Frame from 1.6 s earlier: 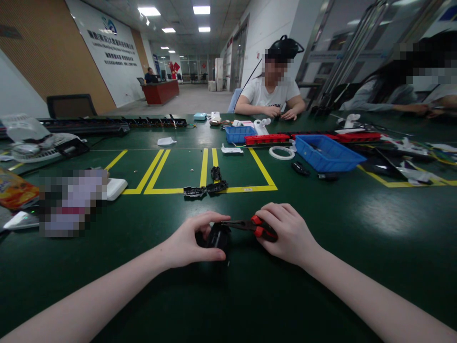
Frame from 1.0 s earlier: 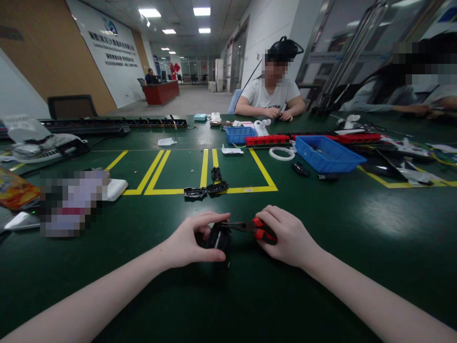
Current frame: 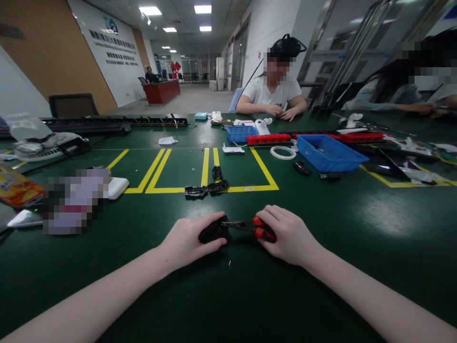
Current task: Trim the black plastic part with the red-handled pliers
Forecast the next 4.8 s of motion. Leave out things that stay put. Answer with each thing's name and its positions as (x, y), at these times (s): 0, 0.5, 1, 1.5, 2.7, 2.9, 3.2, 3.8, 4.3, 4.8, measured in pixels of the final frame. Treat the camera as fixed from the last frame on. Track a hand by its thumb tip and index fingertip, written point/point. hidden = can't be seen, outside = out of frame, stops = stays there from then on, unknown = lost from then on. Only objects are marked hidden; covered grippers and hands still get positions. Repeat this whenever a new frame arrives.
black plastic part: (214, 232) (213, 241) (216, 246) (218, 248) (219, 252) (219, 253) (217, 249) (217, 249) (219, 252) (216, 244)
red-handled pliers: (255, 227) (254, 229) (256, 229) (253, 236) (255, 238) (256, 239) (254, 238) (251, 237) (256, 238) (255, 233)
left hand: (223, 241)/(225, 213) (224, 248)/(227, 231) (230, 258)/(231, 238) (232, 259)/(235, 235) (232, 264)/(235, 240) (232, 265)/(233, 241) (231, 260)/(232, 238) (230, 260)/(231, 238) (232, 265)/(236, 244) (230, 254)/(237, 232)
right hand: (261, 234)/(256, 221) (262, 231)/(253, 218) (264, 232)/(254, 220) (259, 239)/(253, 229) (253, 243)/(255, 232) (248, 258)/(255, 233) (252, 251)/(252, 230) (248, 239)/(253, 232) (250, 250)/(257, 229) (257, 254)/(248, 216)

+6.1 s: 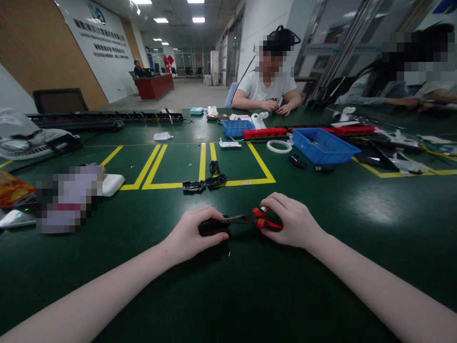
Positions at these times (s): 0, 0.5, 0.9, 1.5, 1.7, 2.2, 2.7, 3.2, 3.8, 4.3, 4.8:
left hand: (225, 236)/(226, 223) (224, 233)/(227, 221) (223, 233)/(227, 221) (224, 233)/(227, 221) (222, 231)/(227, 220) (226, 233)/(228, 223) (224, 232)/(227, 221) (224, 231)/(226, 220) (223, 230)/(225, 219) (225, 234)/(228, 221) (226, 236)/(227, 212)

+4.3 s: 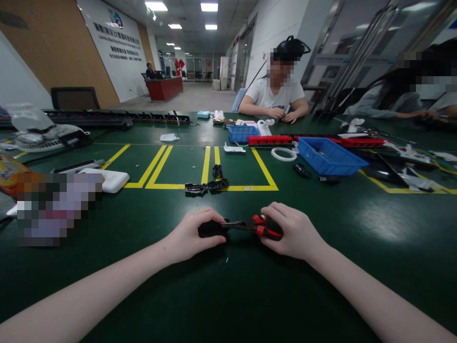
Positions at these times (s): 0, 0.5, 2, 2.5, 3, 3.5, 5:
left hand: (223, 239)/(227, 226) (224, 241)/(227, 217) unknown

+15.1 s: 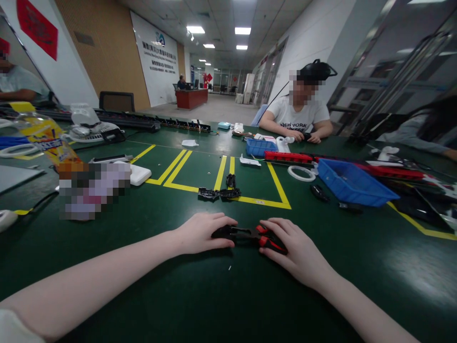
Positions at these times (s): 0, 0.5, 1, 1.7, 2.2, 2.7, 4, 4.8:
right hand: (263, 246)/(260, 222) (265, 251)/(265, 229) (265, 251)/(264, 231) (265, 249)/(266, 227) (264, 252)/(265, 232) (266, 252)/(269, 233) (269, 250)/(272, 227) (268, 253)/(271, 232)

